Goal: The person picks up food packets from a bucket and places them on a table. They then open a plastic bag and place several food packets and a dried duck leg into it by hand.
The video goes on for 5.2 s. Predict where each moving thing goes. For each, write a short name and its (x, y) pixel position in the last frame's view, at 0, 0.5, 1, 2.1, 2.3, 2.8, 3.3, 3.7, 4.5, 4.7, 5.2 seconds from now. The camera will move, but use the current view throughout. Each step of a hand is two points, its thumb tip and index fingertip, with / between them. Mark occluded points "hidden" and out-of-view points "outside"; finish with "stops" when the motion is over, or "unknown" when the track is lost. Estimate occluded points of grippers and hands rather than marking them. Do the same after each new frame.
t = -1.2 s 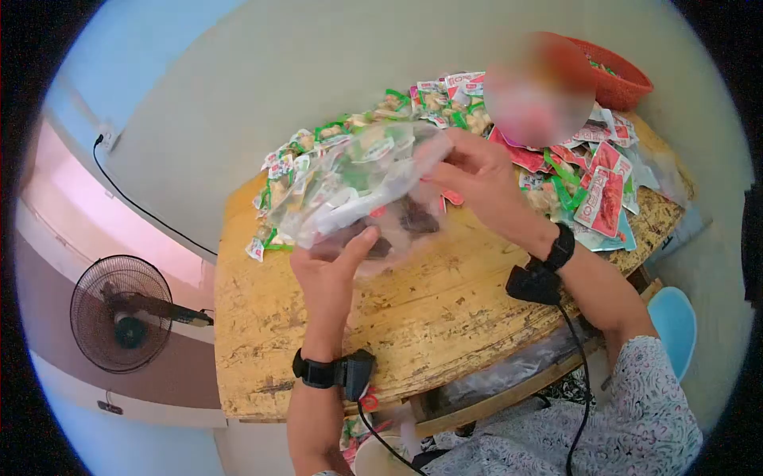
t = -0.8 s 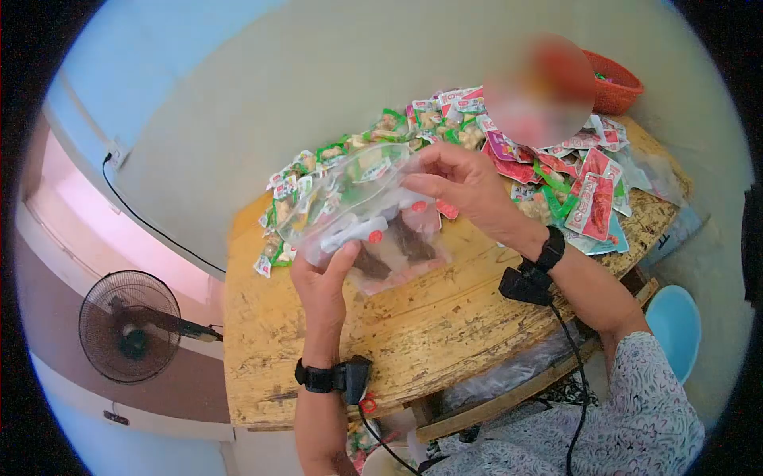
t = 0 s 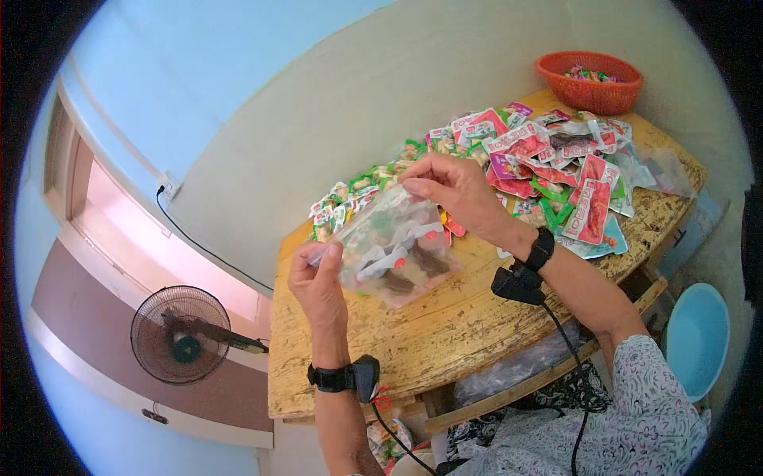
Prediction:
clear zip bag with dark dried meat packets: (389, 244) (399, 259) (423, 257) (405, 250) (392, 247) (402, 247) (418, 244) (407, 241) (403, 241) (394, 237) (400, 240)
left hand: (333, 244)/(326, 247) (323, 246)/(326, 248) (402, 204)/(393, 186) (345, 247)/(333, 243) (340, 259)/(332, 259) (350, 236)/(344, 238) (404, 195)/(390, 194) (342, 246)/(334, 246) (342, 245)/(344, 236) (330, 245)/(334, 236) (336, 250)/(340, 242)
right hand: (410, 182)/(405, 182) (407, 187)/(408, 187) (408, 189)/(408, 187) (414, 175)/(413, 174) (412, 179)/(412, 179) (416, 179)/(414, 178) (419, 177)/(418, 176) (418, 176)/(419, 174) (419, 170)/(415, 171) (421, 164)/(418, 165) (412, 201)/(405, 196)

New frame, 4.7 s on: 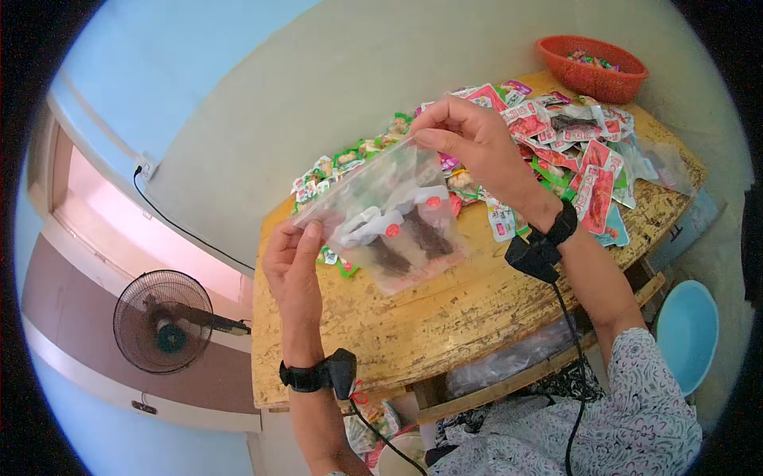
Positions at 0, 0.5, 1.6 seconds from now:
clear zip bag with dark dried meat packets: (386, 219) (392, 222) (417, 252)
left hand: (314, 228)/(317, 217) (319, 232)/(325, 224) (402, 241)/(388, 195)
right hand: (420, 137)/(416, 138) (408, 178)/(399, 172) (430, 213)/(427, 210)

